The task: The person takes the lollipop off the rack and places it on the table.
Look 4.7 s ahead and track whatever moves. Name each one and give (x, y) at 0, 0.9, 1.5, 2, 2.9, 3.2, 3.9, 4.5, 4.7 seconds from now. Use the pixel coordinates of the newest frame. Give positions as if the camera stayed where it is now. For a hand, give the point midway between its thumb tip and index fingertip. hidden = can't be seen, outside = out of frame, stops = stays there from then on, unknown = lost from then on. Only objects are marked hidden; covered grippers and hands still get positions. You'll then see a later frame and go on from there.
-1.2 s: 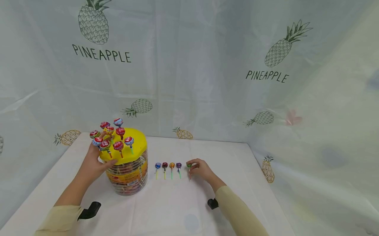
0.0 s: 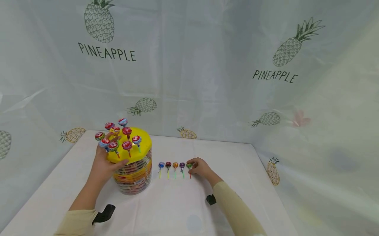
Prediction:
blue lollipop with green stick: (137, 142) (137, 142) (137, 142) (137, 142) (142, 141) (141, 142) (141, 141) (160, 141) (168, 143)
right hand: (188, 170) (187, 170) (186, 155) (170, 145) (140, 141) (137, 142) (138, 139) (158, 139) (167, 141)

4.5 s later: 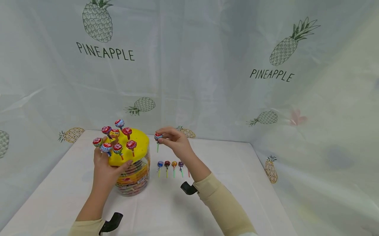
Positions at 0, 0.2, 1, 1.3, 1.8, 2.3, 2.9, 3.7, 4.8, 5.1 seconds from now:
blue lollipop with green stick: (158, 139) (166, 141) (184, 155) (189, 158) (195, 162) stops
right hand: (157, 138) (165, 140) (184, 153) (189, 156) (194, 161) (195, 164) (195, 164) (193, 165) (184, 147) (171, 145)

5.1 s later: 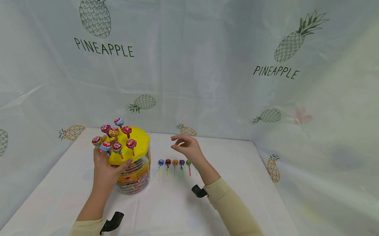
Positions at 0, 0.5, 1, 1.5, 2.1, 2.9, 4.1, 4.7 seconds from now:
red lollipop with red stick: (131, 146) (131, 146) (134, 146) (137, 144) (168, 143) (190, 153) (206, 163) (203, 164)
left hand: (118, 149) (119, 150) (119, 155) (121, 158) (119, 160) (103, 164) (110, 144) (104, 149)
right hand: (172, 144) (152, 144) (136, 146) (137, 144) (168, 142) (191, 151) (206, 162) (203, 165)

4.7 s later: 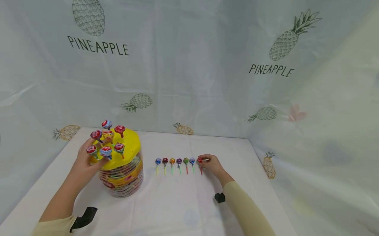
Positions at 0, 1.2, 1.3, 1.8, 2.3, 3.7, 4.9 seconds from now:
green lollipop with orange stick: (119, 149) (119, 149) (119, 149) (119, 149) (119, 149) (119, 149) (133, 144)
left hand: (99, 149) (100, 150) (100, 150) (100, 150) (100, 150) (106, 154) (106, 155)
right hand: (200, 163) (197, 163) (197, 163) (198, 163) (198, 157) (133, 147) (133, 144)

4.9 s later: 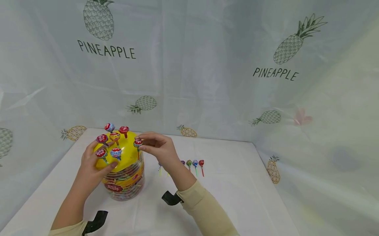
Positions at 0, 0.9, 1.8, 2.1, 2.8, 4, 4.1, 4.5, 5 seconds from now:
lollipop jar with yellow rack lid: (122, 168) (122, 167) (124, 163) stops
green lollipop with orange stick: (138, 144) (155, 170) (162, 177) (163, 176) (159, 180) stops
left hand: (111, 155) (111, 154) (114, 149) (115, 146) stops
right hand: (138, 144) (155, 167) (160, 177) (161, 177) (158, 180) stops

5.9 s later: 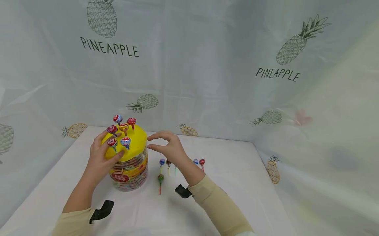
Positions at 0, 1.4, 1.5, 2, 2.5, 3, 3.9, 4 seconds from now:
blue lollipop with yellow stick: (126, 142) (139, 142) (143, 143) (156, 156) (164, 164) (171, 173) (168, 180) (168, 179)
right hand: (146, 143) (140, 142) (143, 143) (155, 154) (164, 161) (169, 174) (168, 180) (168, 180)

